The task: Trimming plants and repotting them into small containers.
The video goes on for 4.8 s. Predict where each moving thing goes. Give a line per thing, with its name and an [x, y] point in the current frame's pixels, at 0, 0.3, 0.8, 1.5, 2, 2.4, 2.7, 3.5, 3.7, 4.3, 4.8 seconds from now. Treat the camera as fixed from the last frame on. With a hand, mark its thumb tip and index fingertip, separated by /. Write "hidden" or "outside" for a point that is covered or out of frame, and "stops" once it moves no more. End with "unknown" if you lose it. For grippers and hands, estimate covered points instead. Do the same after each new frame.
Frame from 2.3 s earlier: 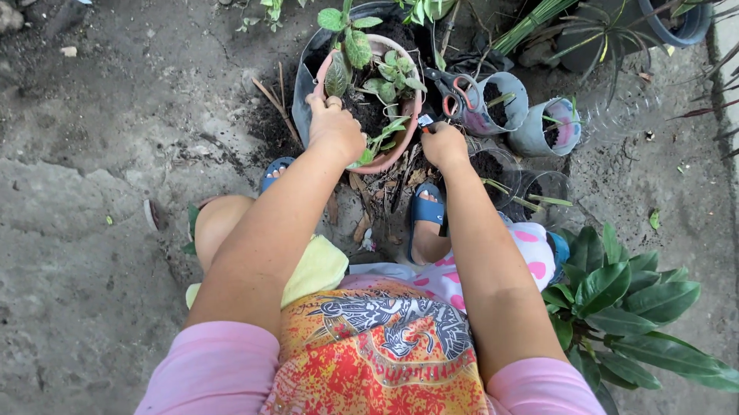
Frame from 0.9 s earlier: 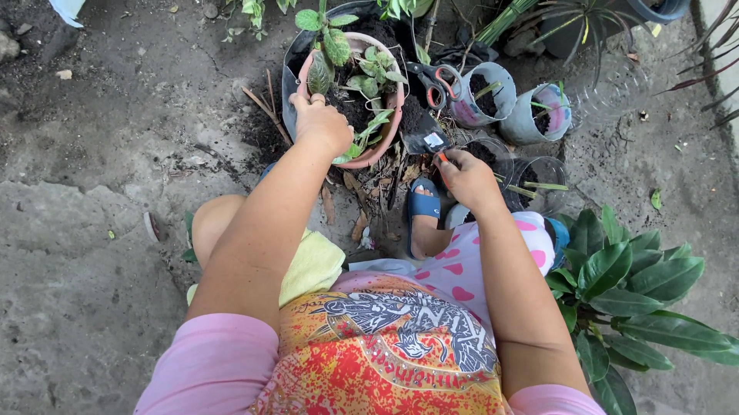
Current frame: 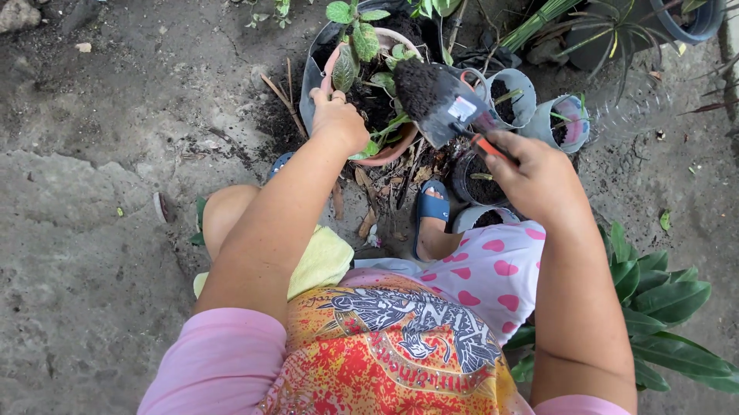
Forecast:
hand trowel with orange handle: [457, 113] [429, 106] [405, 92] [453, 122] [436, 106] [439, 117] stops
left hand: [352, 131]/[346, 128] [352, 131]/[348, 131] [352, 140]/[350, 130] [362, 125]/[356, 111] [342, 84]/[355, 77] [347, 103]/[357, 95] [334, 117]/[340, 107] [326, 126]/[332, 115] [327, 115]/[334, 112] [328, 117]/[333, 113] [332, 133]/[334, 111]
right hand: [489, 159]/[493, 134] [456, 134]/[455, 111] [445, 127]/[439, 115] [482, 140]/[484, 136] [448, 120]/[454, 113] [363, 144]/[356, 115] [356, 134]/[354, 99] [359, 119]/[359, 98] [359, 114]/[366, 85] [359, 109]/[363, 80] [368, 132]/[360, 118]

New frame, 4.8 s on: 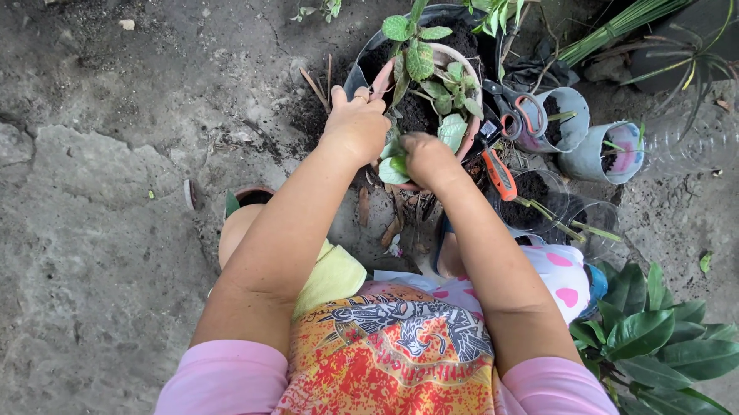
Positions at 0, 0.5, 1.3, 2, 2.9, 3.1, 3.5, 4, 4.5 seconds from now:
left hand: [374, 157]/[378, 132] [372, 137]/[382, 118] [374, 118]/[381, 103] stops
right hand: [409, 154]/[402, 137] [395, 149]/[385, 119] [393, 153]/[381, 125] [394, 138]/[396, 109] [387, 138]/[413, 101] [391, 145]/[412, 136] [393, 157]/[402, 151] [383, 158]/[384, 138] [396, 171]/[388, 146]

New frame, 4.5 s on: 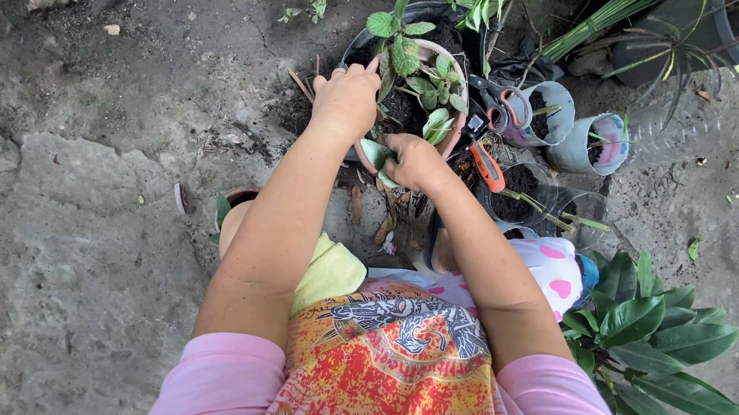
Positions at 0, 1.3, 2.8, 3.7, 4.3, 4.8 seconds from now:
large pink pot with leafy plants and wire hanger: [411, 108] [396, 122] stops
left hand: [361, 110]/[371, 92] [367, 64]/[367, 51] [366, 60]/[366, 65] [367, 56]/[369, 62] stops
right hand: [389, 163]/[381, 139] [450, 128]/[444, 119] [479, 104]/[482, 89] [476, 119]/[479, 109] [485, 116]/[493, 101] [477, 104]/[484, 88]

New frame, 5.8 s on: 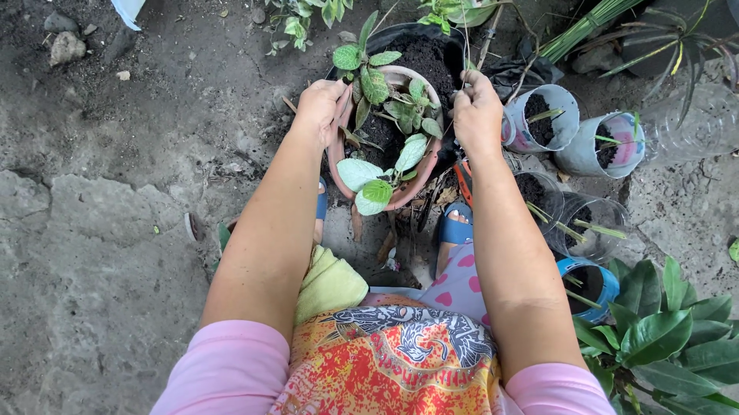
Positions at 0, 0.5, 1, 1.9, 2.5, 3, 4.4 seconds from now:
large pink pot with leafy plants and wire hanger: [385, 137] [386, 137] [386, 137] [382, 135] [382, 131] [390, 121] [396, 146]
left hand: [343, 80]/[347, 84] [339, 78]/[342, 77] [338, 80]/[335, 57] [353, 94]/[357, 76] [367, 96]/[353, 97] [416, 137]/[405, 124] [466, 58]/[435, 76]
right hand: [459, 92]/[463, 74] [461, 90]/[464, 70] [460, 89]/[462, 71] [459, 91]/[460, 75] [465, 104]/[465, 97] [436, 133]/[437, 118] [399, 182]/[391, 169]

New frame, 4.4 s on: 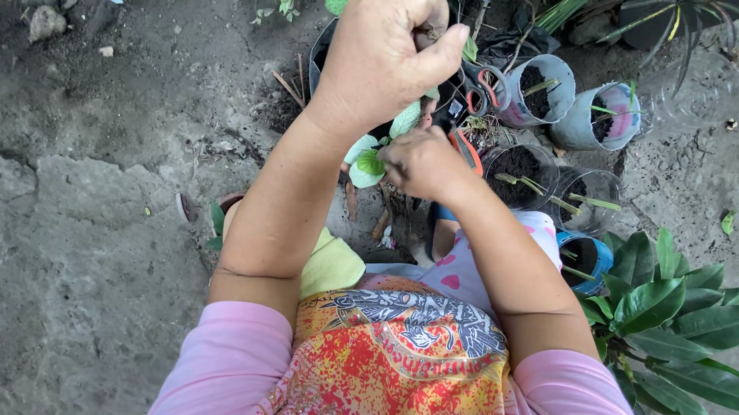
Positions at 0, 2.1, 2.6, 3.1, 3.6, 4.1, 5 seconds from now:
large pink pot with leafy plants and wire hanger: [387, 133] [208, 152] [217, 156] [220, 147] stops
small terracotta pot with broad-leaf cutting: [227, 207] [227, 207] [227, 207] [227, 207] [258, 218] [257, 218] [244, 236]
left hand: [461, 36]/[427, 57] [114, 106]/[113, 108] [132, 132]/[144, 139] [185, 198]/[174, 201] [240, 237]/[251, 231] [264, 234]/[260, 235] [255, 247]/[251, 240]
right hand: [391, 170]/[383, 157] [375, 170]/[368, 137] [372, 172]/[364, 142] [378, 169]/[372, 141] stops

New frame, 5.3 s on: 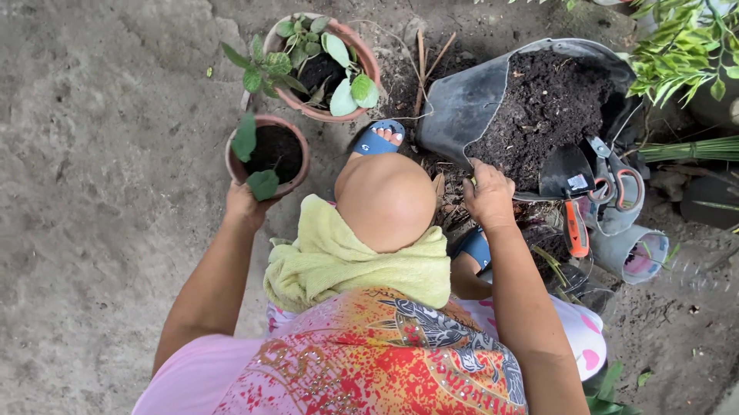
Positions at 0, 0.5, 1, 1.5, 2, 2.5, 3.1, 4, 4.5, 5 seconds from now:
small terracotta pot with broad-leaf cutting: [268, 156] [274, 91] [535, 95] [634, 236] [609, 294] [573, 302] [519, 280] [548, 276] [576, 244] [504, 223]
left hand: [264, 174]/[256, 160] [252, 115]/[247, 99] [475, 112]/[497, 73] [606, 221]/[623, 203] [609, 282]/[618, 260] [609, 280]/[611, 263] [599, 249]/[599, 237] [571, 204]/[571, 198] [571, 195]/[578, 196] [569, 199]/[570, 195]
right hand: [464, 182]/[472, 159] [465, 178]/[472, 154] [527, 177]/[544, 148] [675, 290]/[677, 266] [602, 329]/[603, 316] [576, 327]/[569, 310] [512, 304]/[512, 289] [541, 297]/[543, 284] [566, 270]/[569, 259] [507, 250]/[511, 236]

